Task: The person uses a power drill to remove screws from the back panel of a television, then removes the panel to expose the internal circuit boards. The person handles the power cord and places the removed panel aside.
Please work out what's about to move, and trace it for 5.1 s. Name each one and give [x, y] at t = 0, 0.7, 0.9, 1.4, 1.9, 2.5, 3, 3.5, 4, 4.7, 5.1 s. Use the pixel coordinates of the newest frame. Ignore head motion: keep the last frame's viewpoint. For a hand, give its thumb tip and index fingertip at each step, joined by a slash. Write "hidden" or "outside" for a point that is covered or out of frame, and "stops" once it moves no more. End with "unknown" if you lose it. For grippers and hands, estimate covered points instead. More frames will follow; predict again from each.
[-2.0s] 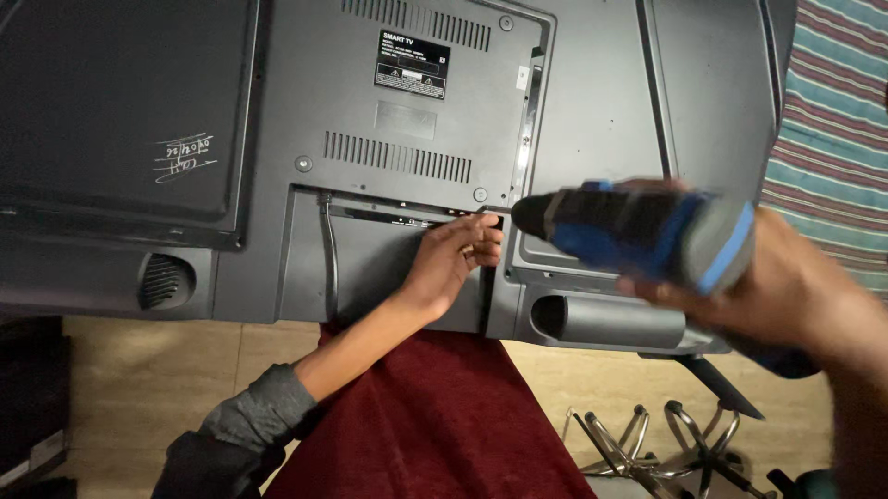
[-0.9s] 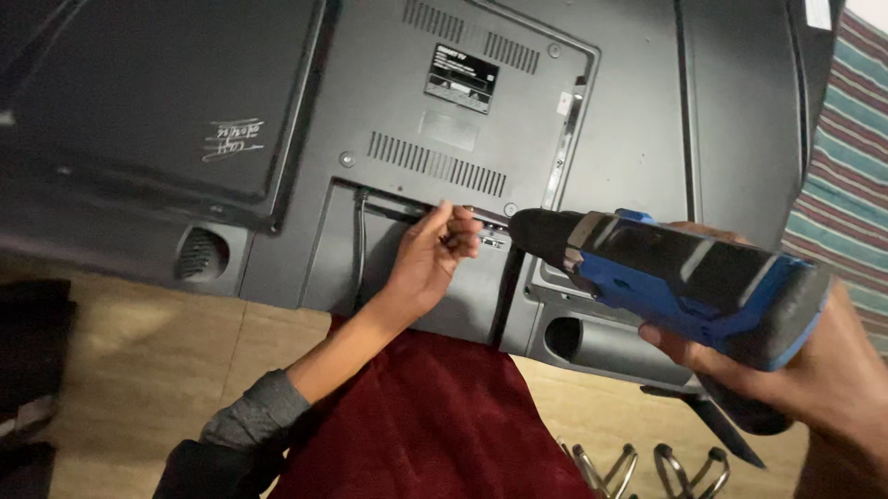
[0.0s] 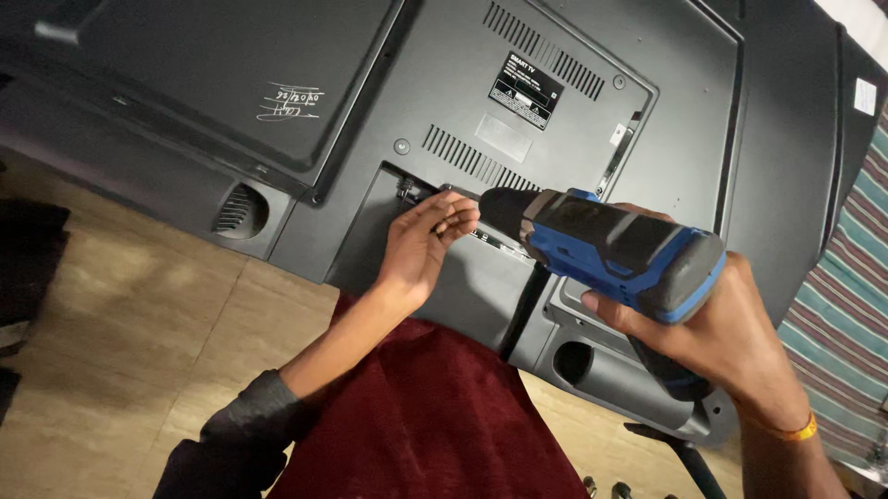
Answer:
blue and black cordless drill: [617, 254] [600, 165] [600, 187] [644, 378] [617, 373] [575, 323] [585, 292] [569, 278] [585, 253] [604, 435] [616, 395]
left hand: [444, 200]/[462, 199] [446, 230]/[464, 220] [447, 223]/[464, 217] [441, 217]/[452, 236] [441, 236]/[453, 257] [454, 225]/[472, 228] [460, 230]/[478, 224] [460, 233]/[478, 232] [456, 249]/[471, 252] [466, 225]/[477, 248] [514, 259]/[526, 267]
right hand: [584, 303]/[614, 239] [584, 246]/[591, 160] [576, 262]/[575, 165] [613, 435]/[640, 331] [575, 418]/[603, 366] [529, 357]/[558, 330] [549, 340]/[575, 312] [544, 333]/[557, 252] [541, 314]/[564, 274] [552, 466]/[594, 409] [563, 410]/[588, 392]

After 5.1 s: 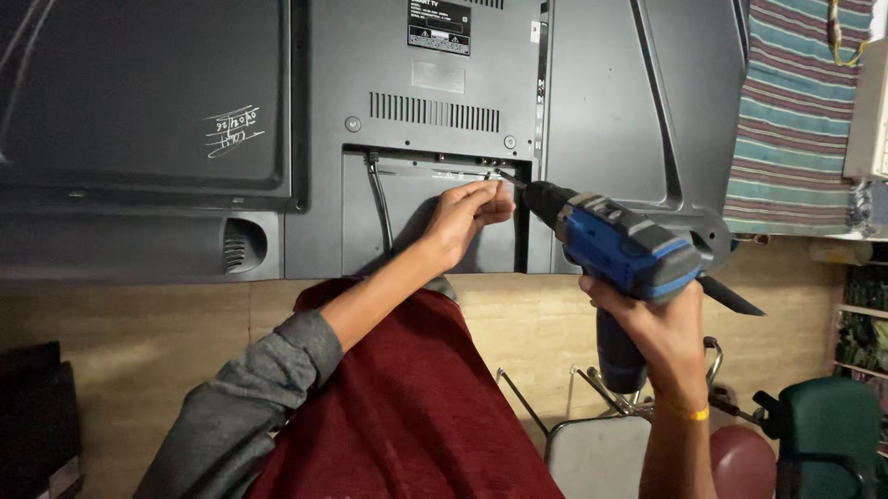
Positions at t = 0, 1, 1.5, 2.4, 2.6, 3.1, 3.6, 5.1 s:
blue and black cordless drill: [622, 249] [631, 210] [642, 168] [669, 261] [694, 211] [658, 94] [650, 60] [671, 183]
left hand: [490, 186]/[503, 189] [505, 190]/[517, 188] [493, 210]/[507, 212] [492, 167]/[502, 183] [501, 181]/[506, 186] [503, 189]/[513, 184] [506, 191]/[519, 187] [487, 79]/[498, 91]
right hand: [586, 282]/[599, 259] [616, 248]/[622, 199] [624, 221]/[635, 181] [654, 296]/[668, 258] [673, 238]/[694, 197] [637, 114]/[651, 89] [660, 85]/[673, 36] [667, 214]/[692, 146]

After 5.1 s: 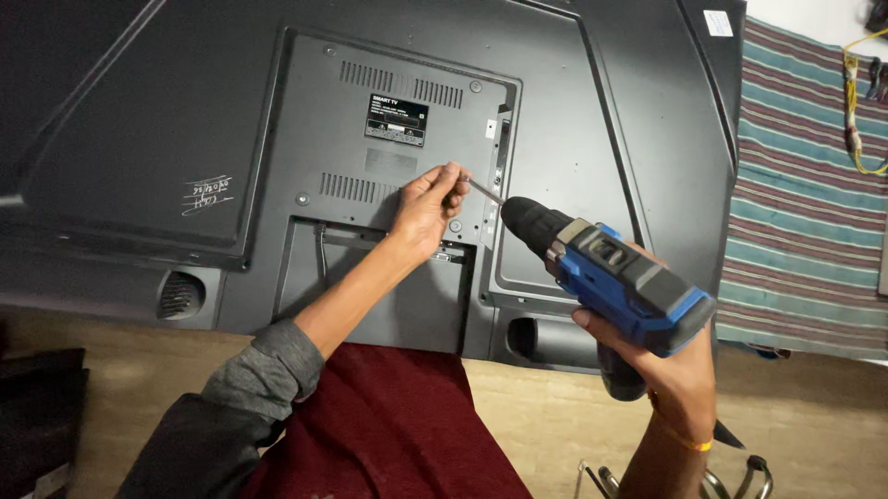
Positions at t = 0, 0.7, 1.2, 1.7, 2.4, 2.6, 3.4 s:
blue and black cordless drill: [624, 284] [605, 191] [608, 206] [590, 222] [580, 218] stops
left hand: [452, 166]/[465, 177] [209, 116]/[221, 104] outside outside [236, 307]/[238, 221] [253, 343]/[248, 241] [259, 296]/[231, 252]
right hand: [580, 323]/[613, 256] [586, 219]/[606, 177] [584, 226]/[601, 180] [540, 263]/[544, 239] [484, 314]/[498, 281] [451, 368]/[489, 282] [470, 338]/[463, 262]

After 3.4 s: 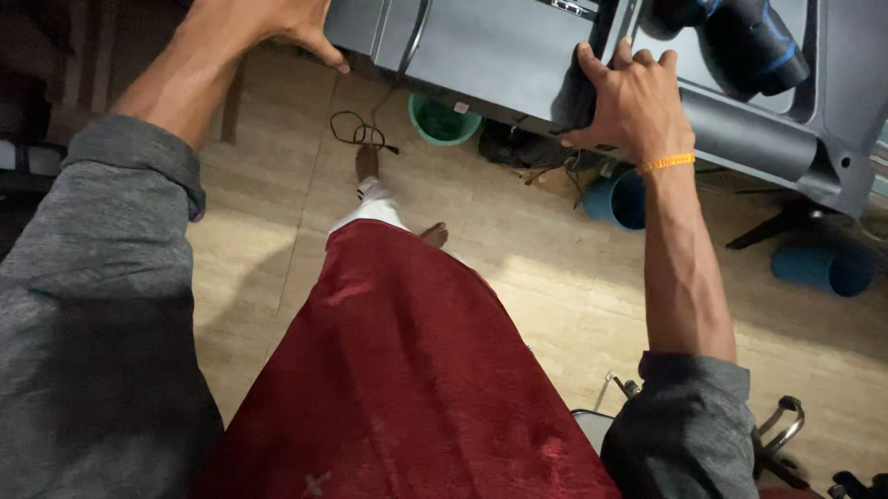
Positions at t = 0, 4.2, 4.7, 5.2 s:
right hand: [571, 151]/[585, 46] [556, 125]/[532, 125] [593, 162]/[579, 143] [696, 125]/[676, 95]

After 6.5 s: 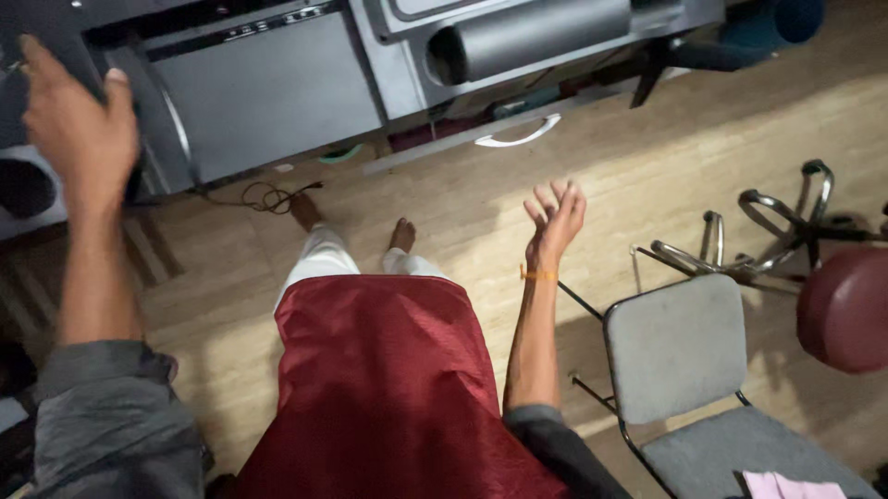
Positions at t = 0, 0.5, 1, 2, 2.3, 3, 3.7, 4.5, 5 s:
grey drawer with white handle: [506, 122] [504, 120] [505, 121] [506, 130] [503, 125] [486, 127] [510, 172] [508, 191] [527, 155]
large black flat-screen television: [257, 69] [257, 69] [257, 69] [257, 69] [257, 69] outside outside outside outside
left hand: [111, 82]/[9, 28] [112, 80]/[5, 24] [115, 68]/[8, 22] [114, 71]/[35, 24] [291, 211]/[321, 209] [183, 137]/[210, 133] [150, 148]/[165, 131] [143, 152]/[168, 143] [162, 154]/[189, 145]
right hand: [574, 180]/[571, 171] [474, 115]/[478, 110] [420, 92]/[430, 92] [403, 143]/[407, 137] [446, 169]/[457, 148] [432, 186]/[448, 140] [455, 237]/[462, 214] [545, 110]/[543, 113] [538, 174]/[537, 173]

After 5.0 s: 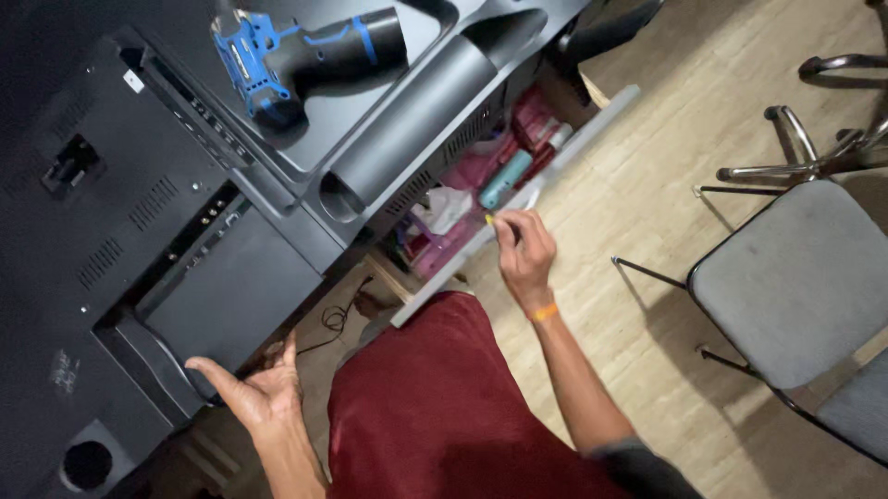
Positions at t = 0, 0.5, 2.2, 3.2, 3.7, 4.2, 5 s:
small yellow and black screwdriver: [491, 220] [491, 238] [380, 237] [377, 240] [401, 271] [399, 310] [273, 362]
large black flat-screen television: [132, 194] [104, 195] [101, 464] stops
left hand: [191, 364]/[223, 331] [206, 343]/[245, 320] [352, 224]/[315, 207] unknown
right hand: [500, 217]/[500, 216] [523, 211]/[520, 208] [384, 243]/[380, 241] [375, 242]/[370, 245] [401, 276]/[397, 278] [403, 314]/[402, 317] [271, 364]/[272, 370]

